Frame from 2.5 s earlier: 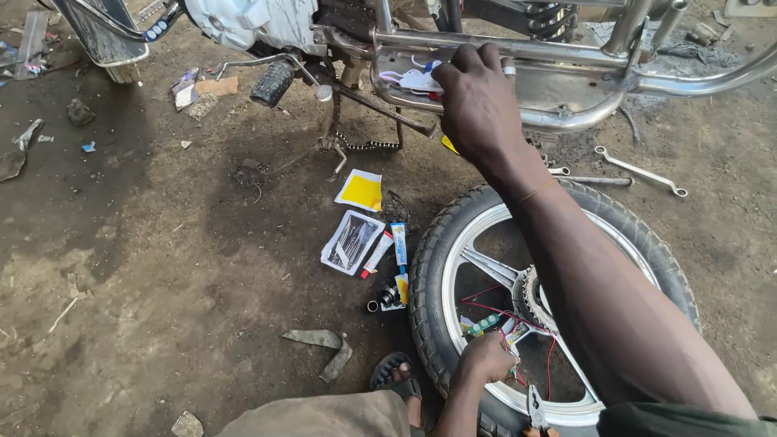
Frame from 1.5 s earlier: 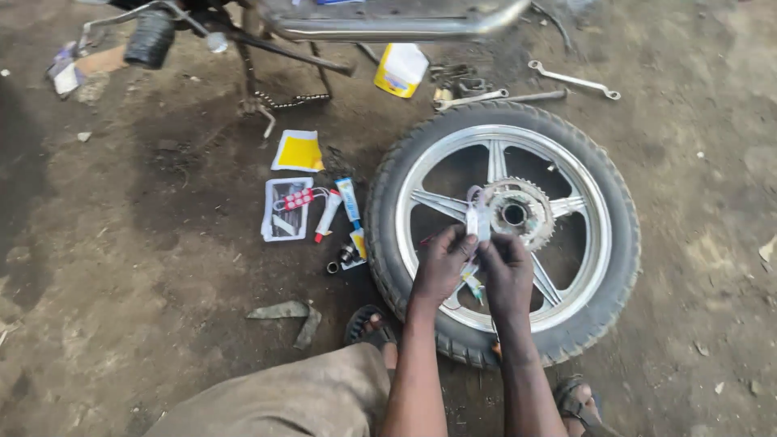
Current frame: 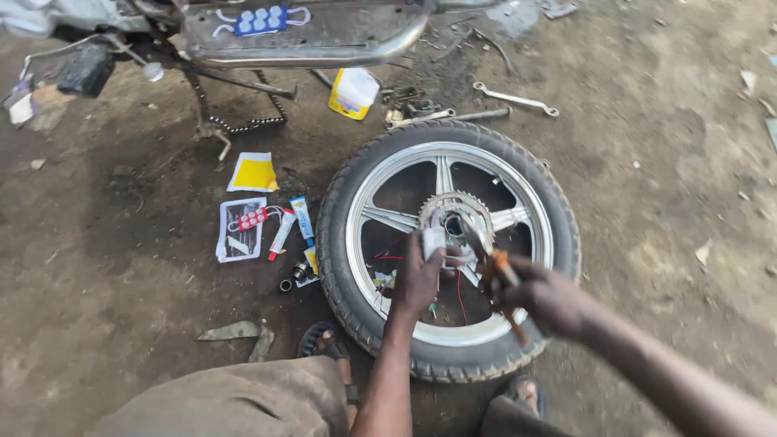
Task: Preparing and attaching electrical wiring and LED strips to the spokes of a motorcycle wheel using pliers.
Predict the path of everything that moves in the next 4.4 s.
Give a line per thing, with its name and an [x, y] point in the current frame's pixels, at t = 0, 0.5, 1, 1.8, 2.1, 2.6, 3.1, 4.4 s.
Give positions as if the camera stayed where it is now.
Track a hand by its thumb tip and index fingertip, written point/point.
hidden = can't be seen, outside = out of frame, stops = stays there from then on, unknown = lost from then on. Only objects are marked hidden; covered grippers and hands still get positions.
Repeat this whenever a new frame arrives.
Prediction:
orange-handled pliers: [495, 269] [488, 297] [486, 291] [489, 295] [494, 296] [493, 301] [497, 304] [496, 318]
white LED module with short leads: [436, 244] [462, 268] [457, 273] [463, 281] [463, 286] [454, 306] [463, 295] hidden
white LED module with short leads: [429, 244] hidden hidden hidden hidden [443, 309] hidden hidden
left hand: [442, 250]/[440, 233] [470, 268]/[472, 265] [457, 281]/[473, 266] [470, 283]/[478, 271] [467, 279]/[468, 278] [456, 292]/[458, 290] [468, 283]/[464, 291] [474, 295]/[460, 300]
right hand: [499, 308]/[485, 283] [484, 316]/[478, 306] [487, 303]/[467, 291] [477, 319]/[491, 323] [482, 320]/[490, 326] [483, 328]/[486, 330] [488, 328]/[474, 318] [473, 336]/[487, 348]

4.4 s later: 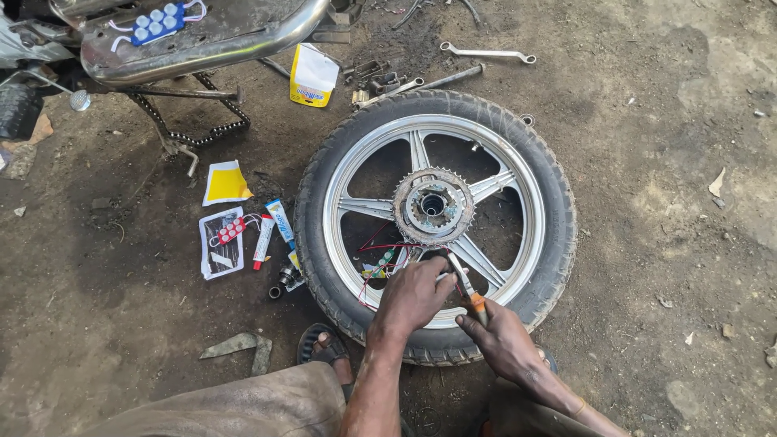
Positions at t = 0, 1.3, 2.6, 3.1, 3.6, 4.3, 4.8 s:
orange-handled pliers: [475, 299] [508, 297] [479, 328] stops
white LED module with short leads: hidden [457, 289] [481, 302] [447, 304] [468, 294] [456, 330] [440, 339]
white LED module with short leads: hidden hidden hidden [434, 306] [399, 312] [350, 320] [350, 320]
left hand: [452, 276]/[438, 284] [460, 288]/[467, 280] [479, 290]/[484, 283] [439, 280]/[436, 273] [361, 291]/[359, 287] [455, 284]/[457, 283] [449, 285]/[454, 288]
right hand: [458, 318]/[475, 328] [492, 313]/[487, 295] [486, 308]/[495, 309] [448, 294]/[452, 291] [482, 283]/[477, 280] [455, 308]/[456, 310] [462, 286]/[461, 279]

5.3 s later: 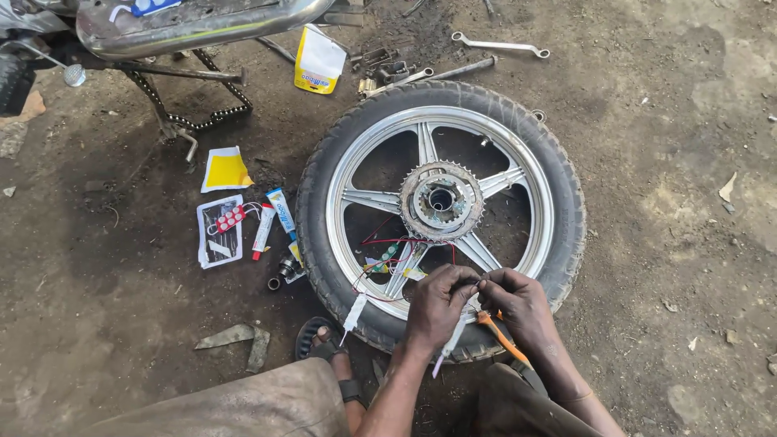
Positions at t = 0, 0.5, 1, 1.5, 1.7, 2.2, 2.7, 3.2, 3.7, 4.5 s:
orange-handled pliers: [490, 323] [490, 323] [490, 323] [490, 323] [490, 323] [490, 323] [490, 323] [485, 312] [533, 277] [480, 275]
white LED module with short leads: [454, 336] [493, 344] [503, 343] [505, 343] [503, 348] [464, 334] [467, 316] [409, 314] [441, 262] hidden
left hand: [472, 285]/[478, 279] [479, 289]/[484, 286] [475, 291]/[488, 288] [485, 294]/[487, 288] [479, 295]/[484, 294] [478, 290]/[478, 291] [479, 284]/[466, 261] [418, 257]/[420, 260] [463, 254]/[464, 259] [464, 259]/[464, 266]
right hand: [480, 285]/[478, 286] [488, 289]/[482, 289] [489, 286]/[490, 298] [490, 285]/[493, 299] [487, 296]/[486, 300] [492, 290]/[495, 292] [500, 288]/[505, 287] [484, 330]/[491, 310] [508, 310]/[498, 307] [496, 296]/[488, 273]

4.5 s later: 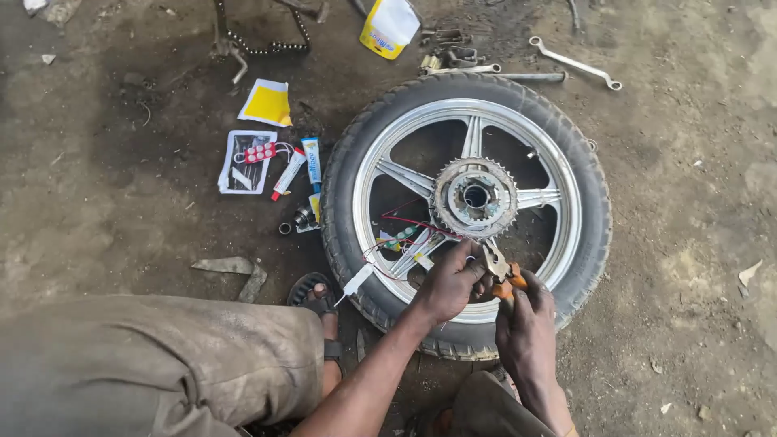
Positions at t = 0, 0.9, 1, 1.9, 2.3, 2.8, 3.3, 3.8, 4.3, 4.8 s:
orange-handled pliers: [506, 279] [485, 277] [494, 279] [504, 276] [496, 273] [495, 288] [489, 289] [486, 289] [481, 303] [470, 311]
left hand: [491, 260]/[488, 267] [473, 260]/[482, 264] [481, 255]/[490, 264] [465, 254]/[470, 247] [457, 264]/[469, 259] [475, 270]/[471, 280] [462, 271]/[461, 274] [460, 268]/[460, 276] [464, 275]/[457, 284] [465, 276]/[457, 289]
right hand: [509, 305]/[507, 280] [475, 299]/[483, 288] [467, 301]/[476, 297] [488, 300]/[498, 290] [492, 300]/[497, 271] [486, 309]/[499, 303] [478, 311]/[492, 307] [476, 309]/[489, 298] [459, 320]/[470, 322] [469, 330]/[451, 337]

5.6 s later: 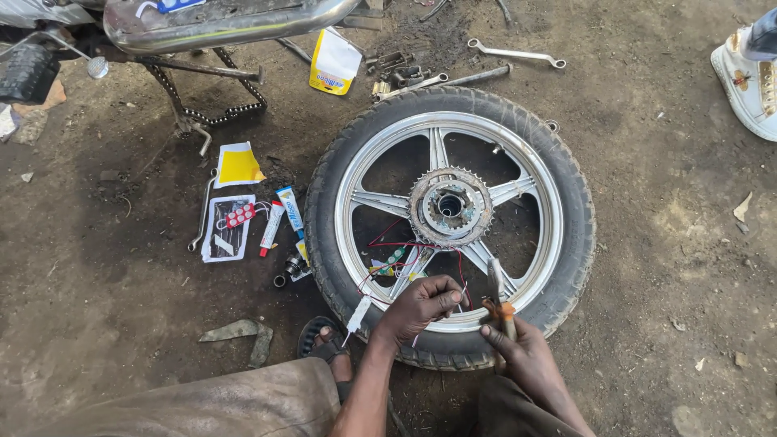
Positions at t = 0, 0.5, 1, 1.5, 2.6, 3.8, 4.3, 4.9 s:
white LED module with short leads: [421, 328] [376, 286] [474, 330] [493, 344] hidden hidden hidden hidden
green LED module with red wires: [395, 257] [395, 257] [395, 257] [396, 258] [413, 266] [417, 282] [414, 281] [408, 280]
left hand: [461, 295]/[463, 306] [384, 250]/[385, 246] [479, 297]/[471, 291] [385, 269]/[380, 266] [489, 310]/[494, 309] [491, 309]/[480, 302] [490, 298]/[475, 293] [481, 282]/[482, 277]
right hand: [484, 329]/[481, 307] [483, 309]/[504, 310] [482, 296]/[481, 299] [501, 286]/[487, 294] [504, 308]/[511, 307] [577, 267]/[512, 261] [482, 287]/[483, 288] [481, 289]/[486, 282]

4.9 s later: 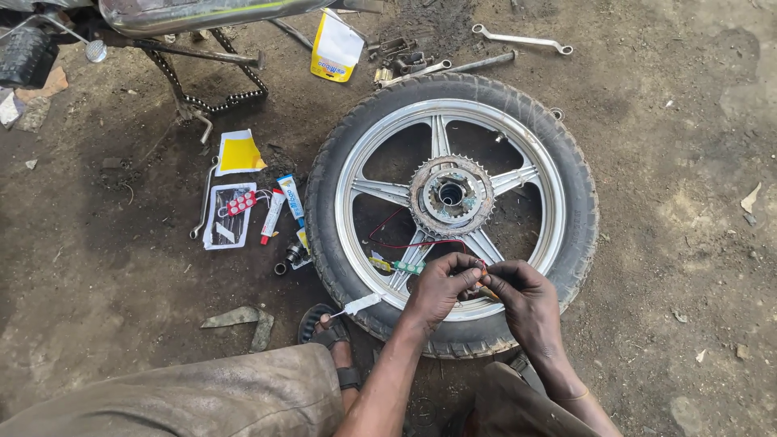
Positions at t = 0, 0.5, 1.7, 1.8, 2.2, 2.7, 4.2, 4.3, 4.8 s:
left hand: [481, 270]/[482, 265] [482, 274]/[478, 269] [480, 286]/[471, 283] [480, 287]/[475, 282] [479, 281]/[477, 280] [484, 278]/[478, 273] [485, 275]/[476, 269] stops

